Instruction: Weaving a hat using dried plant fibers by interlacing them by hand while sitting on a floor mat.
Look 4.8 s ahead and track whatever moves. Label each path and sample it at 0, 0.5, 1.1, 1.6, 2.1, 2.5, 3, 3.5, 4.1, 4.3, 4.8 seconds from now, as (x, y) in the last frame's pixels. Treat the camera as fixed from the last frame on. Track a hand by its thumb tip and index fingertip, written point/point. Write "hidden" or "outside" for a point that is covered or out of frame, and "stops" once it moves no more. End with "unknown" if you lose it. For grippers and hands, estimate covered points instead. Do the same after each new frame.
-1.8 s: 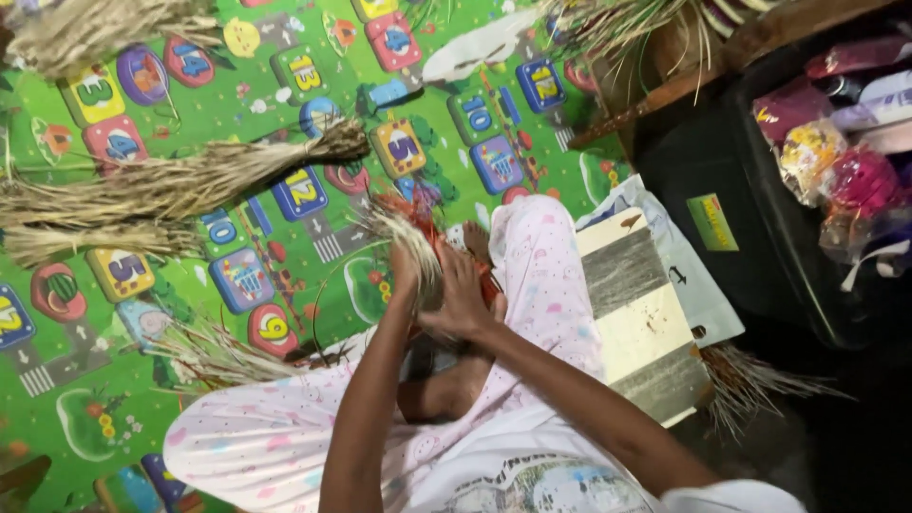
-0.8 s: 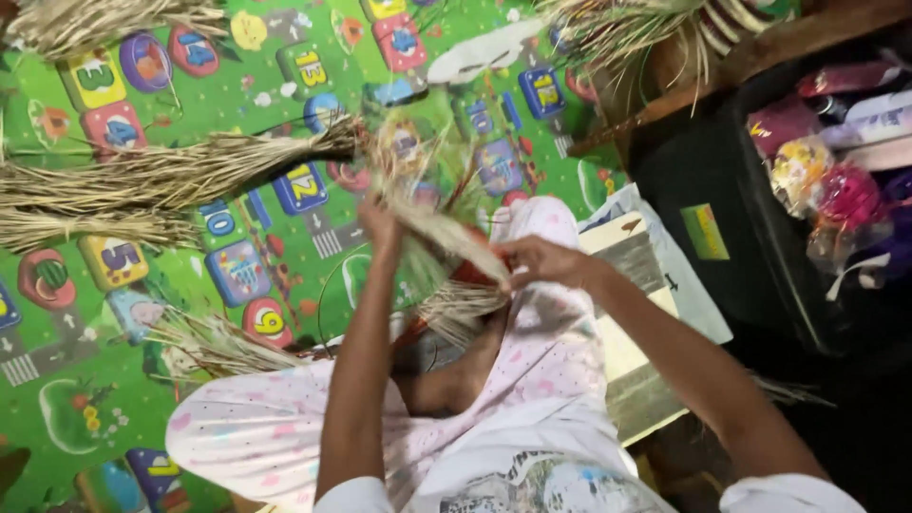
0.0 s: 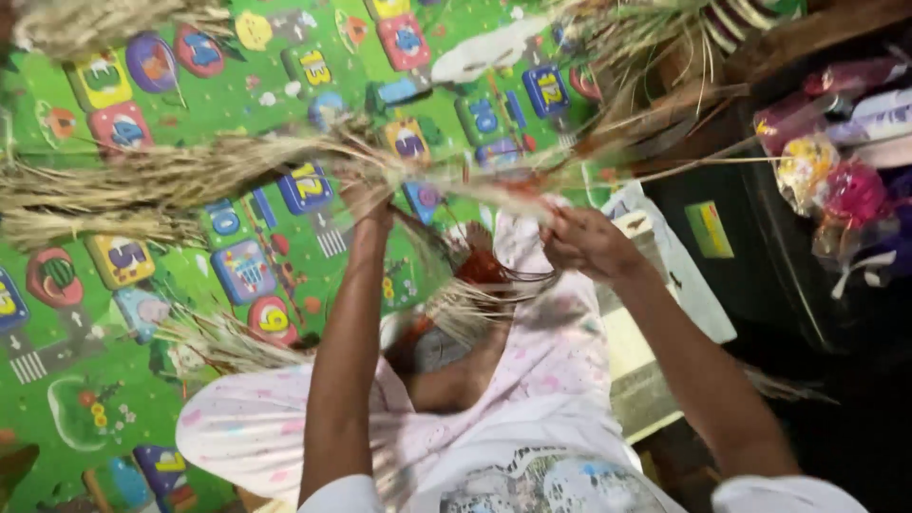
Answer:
partly woven hat of cream and orange fibers: (477, 268) (476, 257) (479, 277) (471, 272) (475, 276) (478, 275) (476, 272) (474, 274) (467, 285) (472, 279) (469, 278)
left hand: (372, 159)/(370, 150) (442, 202)/(442, 198) (425, 181)/(426, 189) (296, 69)/(232, 46) (439, 140)/(438, 147) (311, 102)/(335, 94) (407, 181)/(388, 156) (359, 189)/(370, 187) unknown
right hand: (555, 217)/(542, 237) (515, 278)/(511, 259) (512, 251)/(514, 264) (490, 205)/(478, 209) (491, 236)/(479, 242) (509, 244)/(516, 261) (499, 201)/(506, 222) (510, 226)/(522, 239) (555, 190)/(547, 180) (535, 185)/(527, 187) (563, 229)/(575, 259)

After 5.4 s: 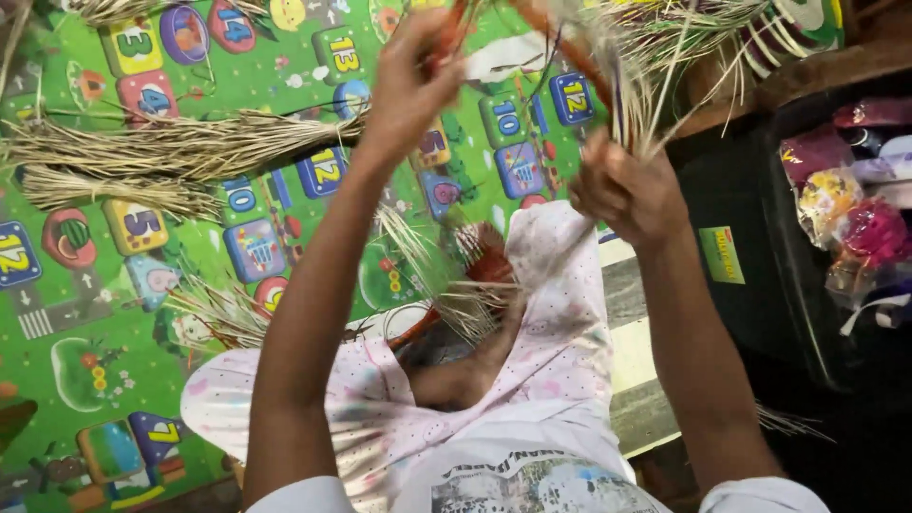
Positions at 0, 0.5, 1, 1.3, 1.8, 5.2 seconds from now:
partly woven hat of cream and orange fibers: (489, 265) (490, 267) (492, 271) (494, 276) (492, 286) (488, 286)
left hand: (448, 63)/(438, 37) (218, 143)/(211, 148) (480, 208)/(508, 193) (366, 114)/(368, 108) (516, 318)/(521, 273) (484, 233)/(476, 240)
right hand: (623, 168)/(609, 177) (717, 205)/(695, 221) (616, 240)/(597, 251) (686, 338)/(680, 329) (721, 411)/(744, 403) (566, 158)/(551, 153)

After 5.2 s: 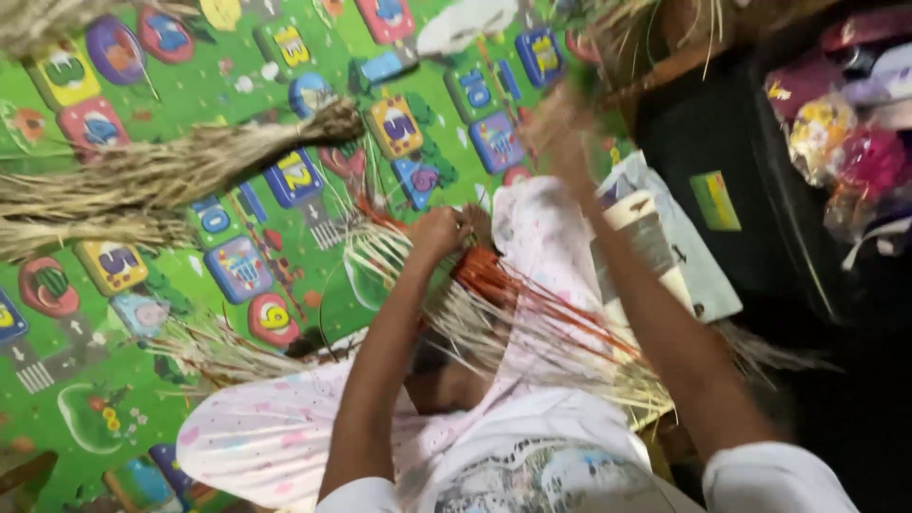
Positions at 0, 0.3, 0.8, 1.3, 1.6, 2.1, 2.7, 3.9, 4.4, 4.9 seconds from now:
partly woven hat of cream and orange fibers: (479, 276) (472, 266) (476, 275) (478, 275) (462, 290) (440, 294) (445, 301) (439, 397) (460, 289) (460, 288)
left hand: (467, 223)/(461, 231) (465, 237)/(457, 236) (464, 227)/(462, 225) (469, 238)/(465, 237) (436, 273)/(428, 278) (385, 334)/(383, 339) (382, 334)/(381, 340) outside (437, 225)/(455, 252) (295, 183)/(286, 180)
right hand: (543, 130)/(526, 126) (474, 249)/(468, 240) (538, 132)/(517, 130) (481, 240)/(472, 235) (468, 246)/(463, 240) (408, 319)/(404, 317) (434, 318)/(411, 304) (413, 387)/(406, 386) unknown

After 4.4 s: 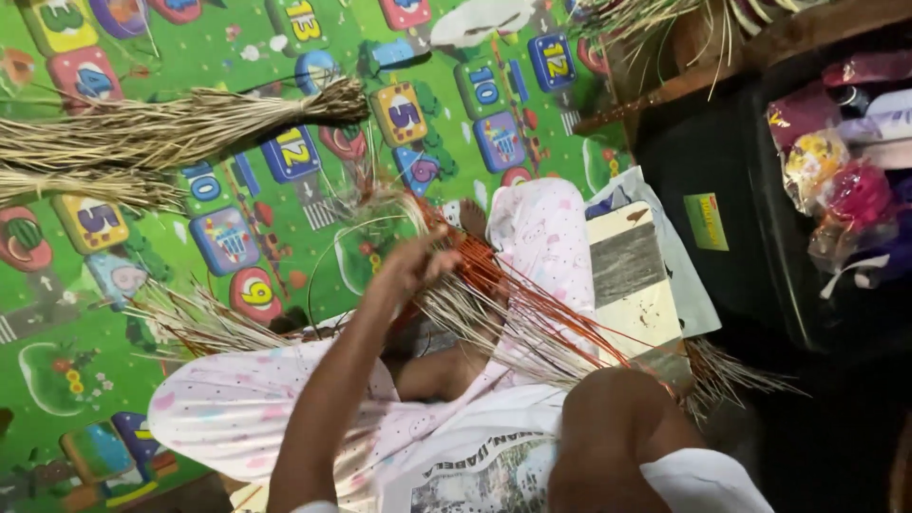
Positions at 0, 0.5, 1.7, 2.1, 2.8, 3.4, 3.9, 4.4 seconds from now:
partly woven hat of cream and orange fibers: (467, 271) (467, 270) (417, 267) (413, 266) (413, 263) (413, 260) (411, 253) (412, 250)
left hand: (441, 218)/(456, 247) (308, 159)/(299, 155) (401, 301)/(410, 302) (416, 303)/(417, 294) (399, 288)/(401, 279) (422, 314)/(424, 292) (426, 298)/(417, 284) (422, 294)/(414, 279)

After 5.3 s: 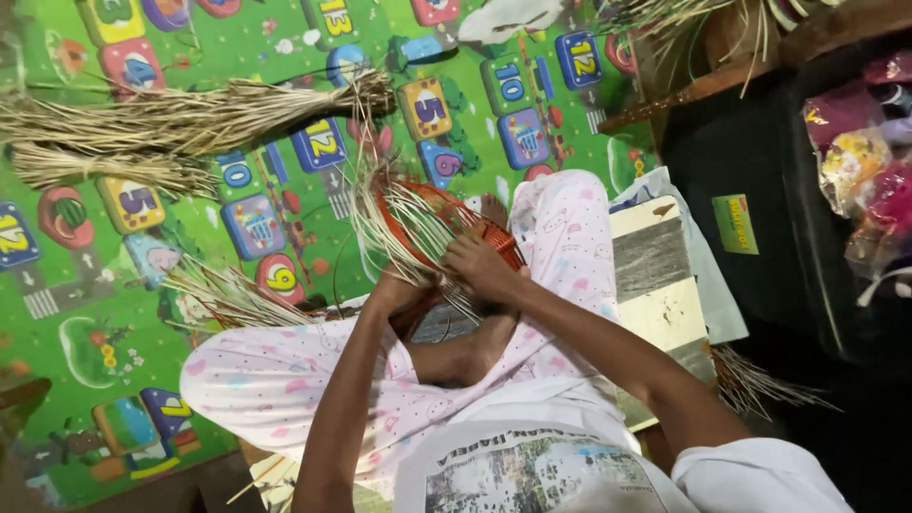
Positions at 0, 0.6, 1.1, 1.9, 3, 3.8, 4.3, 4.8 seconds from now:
left hand: (433, 282)/(434, 272) (446, 279)/(439, 270) (443, 273)/(438, 265) (435, 273)/(433, 260) (446, 270)/(444, 257) (444, 251)/(443, 240) (446, 255)/(444, 244) (455, 263)/(444, 245)
right hand: (454, 277)/(447, 260) (443, 259)/(446, 252) (433, 242)/(437, 235) (453, 272)/(453, 264) (459, 262)/(452, 245) (450, 249)/(450, 237) (442, 235)/(441, 222) (458, 239)/(455, 228)

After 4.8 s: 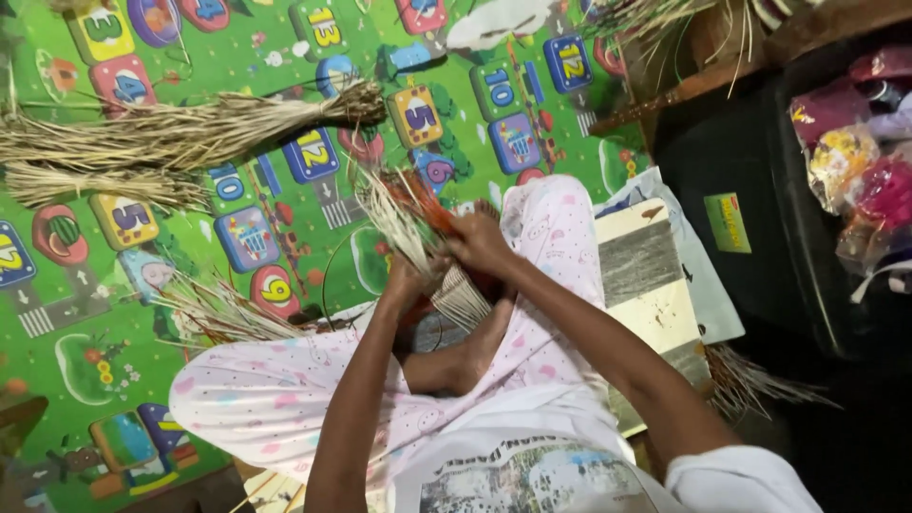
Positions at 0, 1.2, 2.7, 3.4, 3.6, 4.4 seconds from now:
left hand: (451, 268)/(440, 250) (434, 253)/(439, 244) (429, 248)/(439, 250) (465, 258)/(460, 246) (451, 254)/(454, 253) (454, 251)/(462, 241)
right hand: (453, 244)/(450, 233) (456, 263)/(457, 253) (463, 259)/(464, 249) (462, 240)/(460, 236) (453, 254)/(453, 247) (475, 245)/(472, 238)

